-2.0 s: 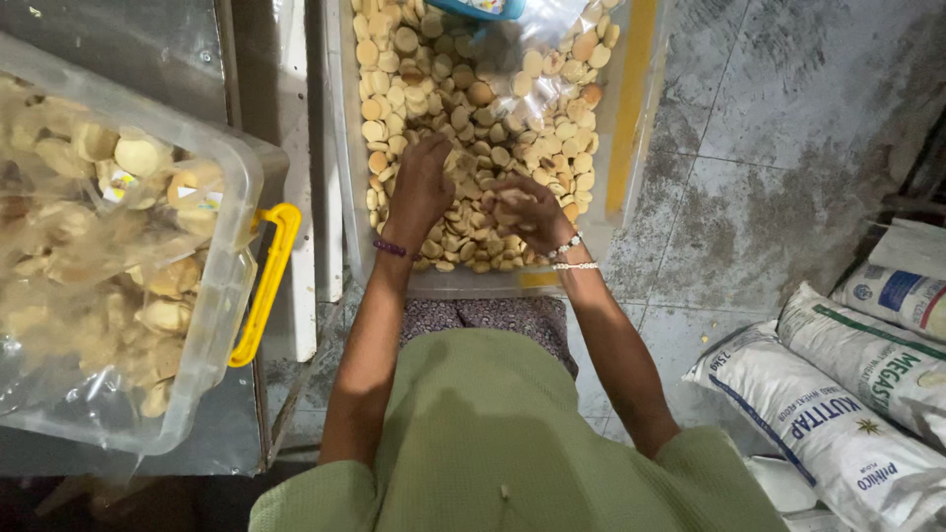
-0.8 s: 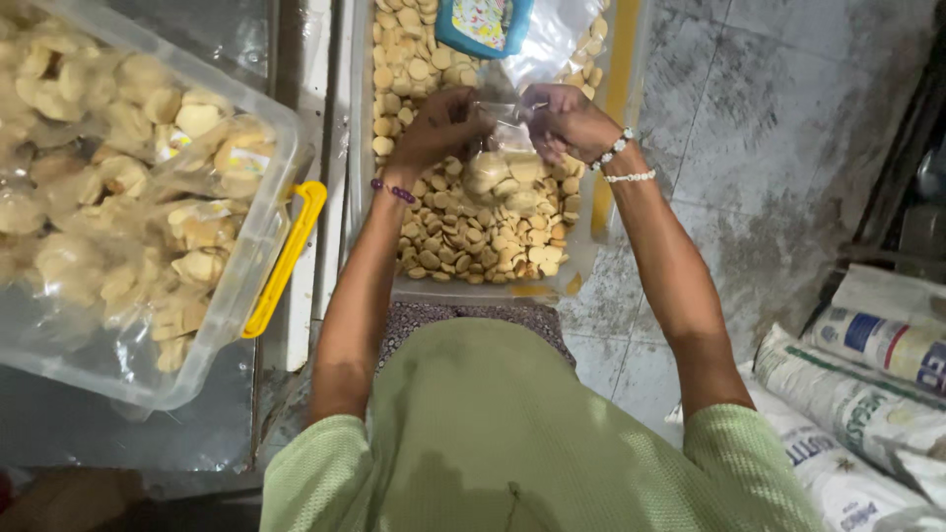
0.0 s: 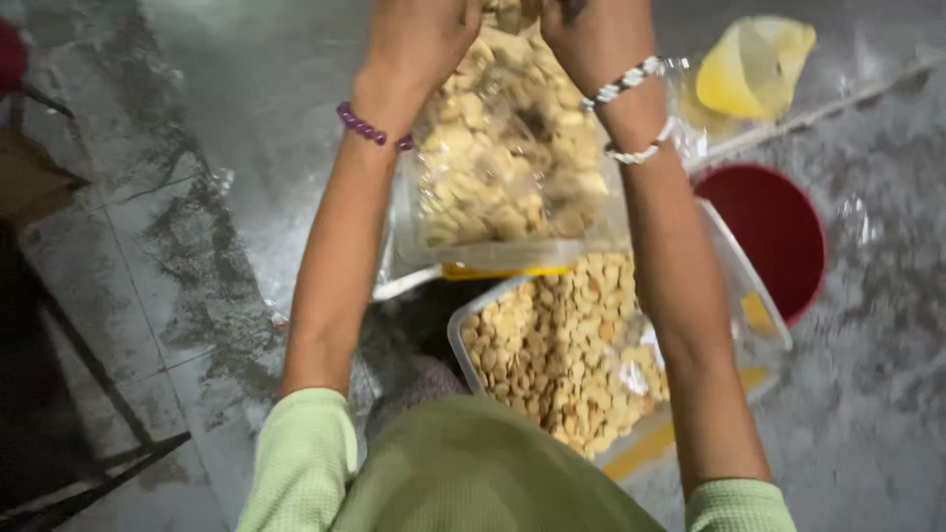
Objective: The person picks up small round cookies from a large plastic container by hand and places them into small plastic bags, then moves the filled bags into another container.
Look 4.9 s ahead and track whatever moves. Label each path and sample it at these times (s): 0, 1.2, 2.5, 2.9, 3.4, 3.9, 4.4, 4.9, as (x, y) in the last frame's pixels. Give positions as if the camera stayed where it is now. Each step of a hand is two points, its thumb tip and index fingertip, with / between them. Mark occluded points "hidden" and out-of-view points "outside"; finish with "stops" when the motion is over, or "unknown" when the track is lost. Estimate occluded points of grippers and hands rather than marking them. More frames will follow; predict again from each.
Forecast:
small clear plastic cookie bag: hidden (661, 159) (646, 330) (659, 369) (641, 375) (595, 386) (540, 329) (539, 339)
left hand: outside (640, 154)/(650, 136) (643, 350)/(646, 299) (664, 378)/(689, 328) (667, 354)/(650, 360) (599, 351)/(596, 356) (532, 315)/(539, 313) (525, 316)/(533, 318)
right hand: outside (679, 139)/(683, 122) (661, 348)/(671, 344) (685, 364)/(680, 374) (679, 364)/(683, 361) (614, 373)/(608, 380) (545, 267)/(574, 241) (584, 333)/(578, 318)

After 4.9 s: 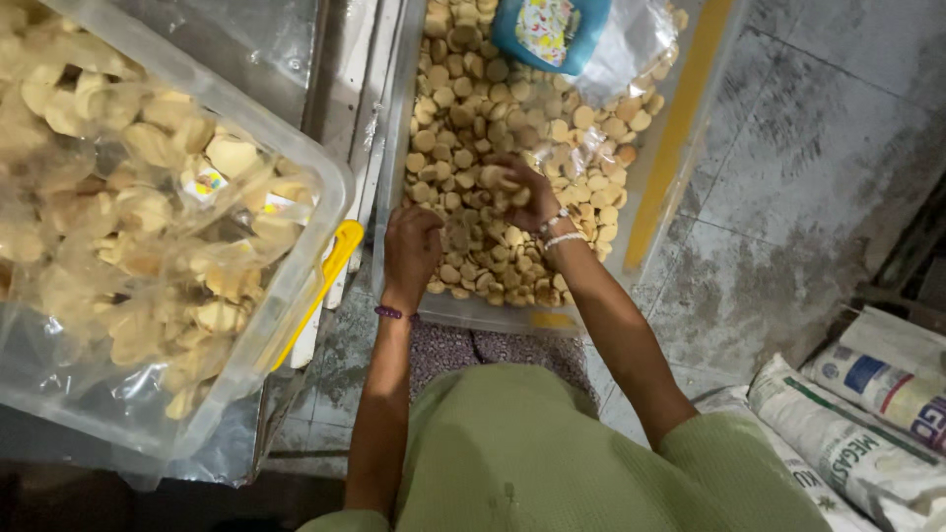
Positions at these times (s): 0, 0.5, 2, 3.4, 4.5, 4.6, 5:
small clear plastic cookie bag: (461, 239) (473, 233) (525, 201) (501, 209) (504, 214) (504, 213) (518, 215)
handful of round cookies: (504, 185) (535, 215) (539, 211) hidden hidden hidden hidden
handful of round cookies: hidden hidden hidden (531, 276) (566, 255) (567, 252) (577, 234)
left hand: (430, 229)/(439, 225) (444, 223)/(456, 209) (505, 221)/(516, 187) (479, 222)/(488, 184) (479, 223)/(492, 189) (479, 224)/(492, 190) (495, 226)/(508, 191)
right hand: (505, 177)/(489, 163) (558, 186)/(512, 180) (561, 186)/(536, 185) (526, 268)/(519, 250) (578, 232)/(539, 235) (584, 231)/(542, 232) (602, 206)/(553, 209)

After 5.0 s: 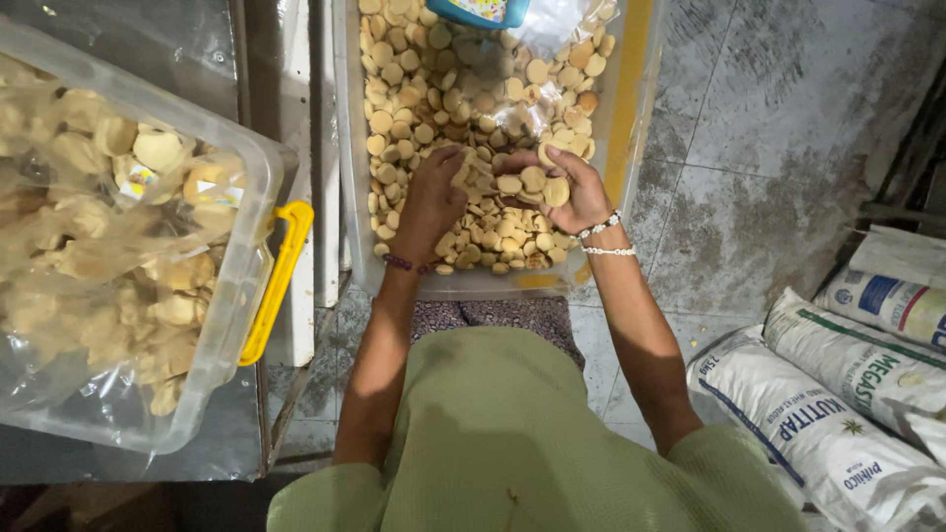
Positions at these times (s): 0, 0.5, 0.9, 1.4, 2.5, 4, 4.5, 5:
small clear plastic cookie bag: (476, 174) (477, 170) (479, 161) (494, 144) (489, 128) (460, 115) (441, 79) (442, 78)
handful of round cookies: (534, 182) (512, 154) hidden hidden hidden hidden hidden hidden
left hand: (455, 189)/(462, 152) (464, 178)/(468, 140) (460, 159)/(464, 152) (476, 109)/(459, 97) (459, 122)/(450, 104) (420, 65)/(445, 70) (403, 37)/(417, 37) (404, 40)/(423, 42)
right hand: (552, 147)/(506, 161) (502, 156)/(488, 151) (491, 181)/(496, 158) (535, 74)/(542, 100) (543, 108)/(534, 110) (523, 25)/(525, 22) outside outside

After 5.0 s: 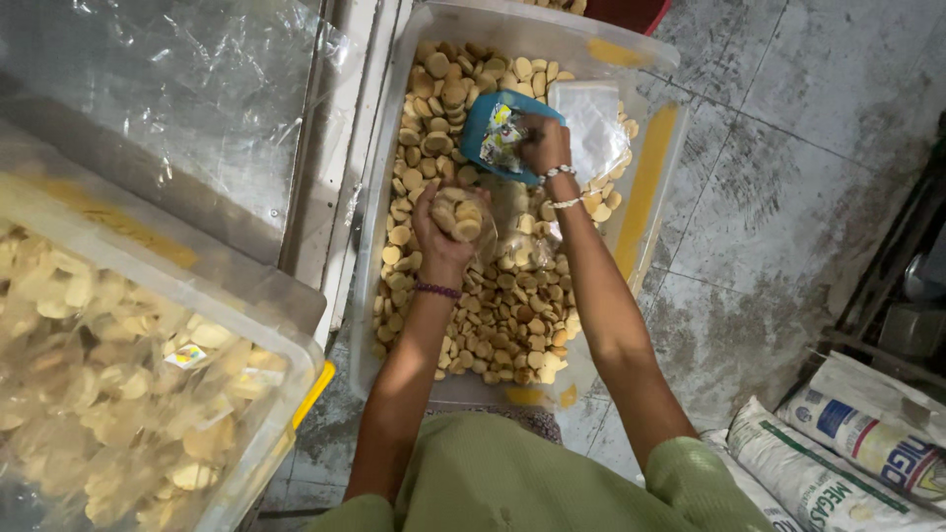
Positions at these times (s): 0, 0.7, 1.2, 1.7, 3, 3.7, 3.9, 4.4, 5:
small clear plastic cookie bag: (461, 217) (464, 245) outside outside hidden hidden hidden hidden hidden
small clear plastic cookie bag: hidden hidden hidden hidden (494, 254) (486, 259) (490, 266) (497, 306) (473, 352)
left hand: (431, 182)/(448, 186) (423, 206)/(446, 198) outside outside (481, 308)/(476, 291) (466, 278)/(448, 257) (471, 275)/(424, 249) (499, 263)/(500, 258) (459, 330)/(455, 331)
right hand: (523, 141)/(520, 130) (500, 304)/(484, 271) outside outside (511, 265)/(513, 244) (498, 232)/(502, 219) (505, 247)/(505, 247) (512, 269)/(523, 239) (485, 344)/(485, 346)

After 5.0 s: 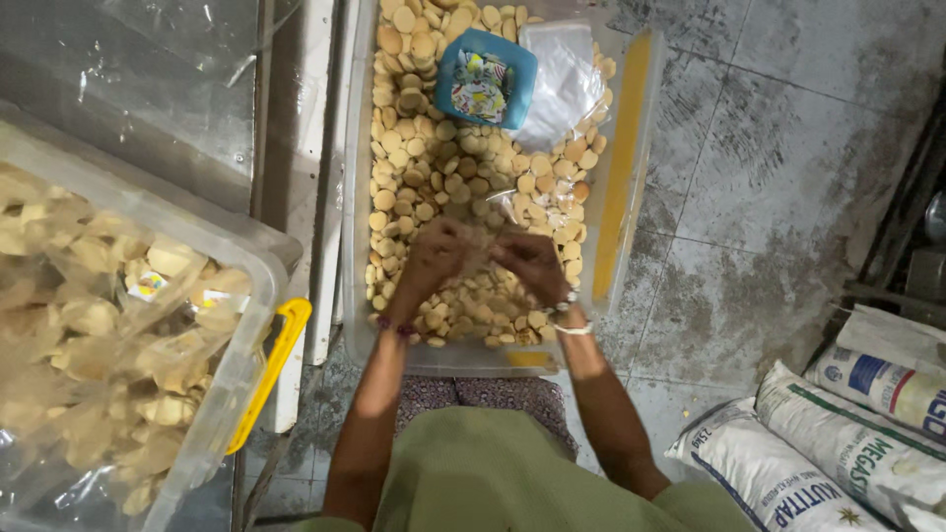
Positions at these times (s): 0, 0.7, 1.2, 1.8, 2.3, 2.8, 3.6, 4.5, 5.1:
small clear plastic cookie bag: (479, 266) (457, 203) (459, 225) (411, 249) (415, 259) (428, 265) (456, 266) (465, 257) (466, 257)
handful of round cookies: hidden hidden hidden hidden hidden (458, 310) (474, 270) hidden hidden
small colorful paper label: hidden (490, 96) (455, 167) hidden hidden hidden hidden hidden hidden
left hand: (464, 241)/(459, 246) (419, 180)/(425, 170) (426, 192)/(435, 167) (369, 256)/(384, 217) (370, 267)/(382, 230) (384, 270)/(400, 241) (430, 273)/(441, 239) (440, 262)/(447, 234) (442, 272)/(449, 241)
right hand: (492, 256)/(491, 260) (493, 85)/(494, 81) (457, 191)/(448, 174) (396, 308)/(401, 265) (401, 320)/(390, 289) (470, 286)/(437, 296) (481, 268)/(459, 247) (493, 275)/(490, 269) (458, 328)/(455, 310)

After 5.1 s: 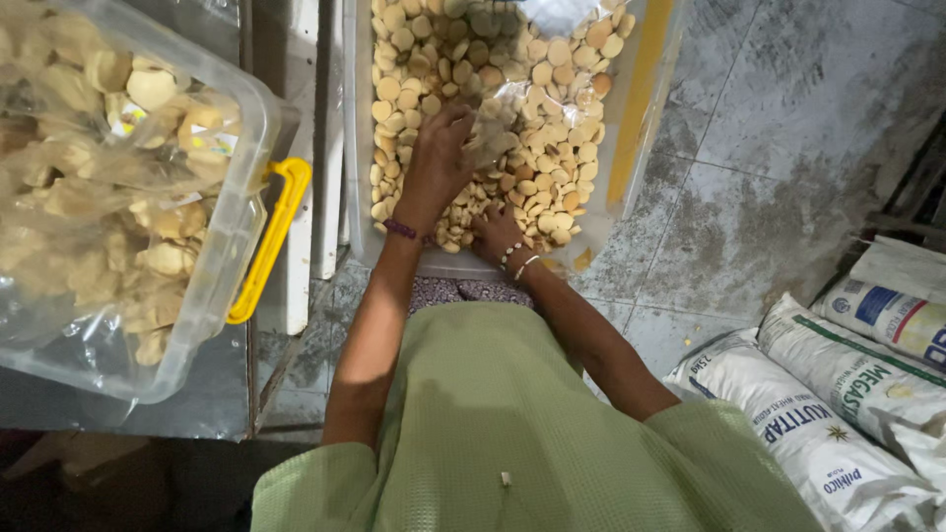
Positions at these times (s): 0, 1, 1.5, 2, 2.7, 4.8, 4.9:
small clear plastic cookie bag: (491, 136) (492, 124) (492, 123) (499, 122) (553, 81) outside outside
handful of round cookies: hidden (542, 142) (512, 127) hidden hidden hidden hidden
left hand: (464, 153)/(473, 117) (463, 123)/(470, 89) (464, 124)/(482, 95) (493, 123)/(483, 123) (531, 43)/(528, 41) outside outside
right hand: (475, 241)/(472, 223) (563, 108)/(523, 112) (518, 113)/(504, 109) (531, 129)/(505, 127) (583, 53)/(575, 58) unknown

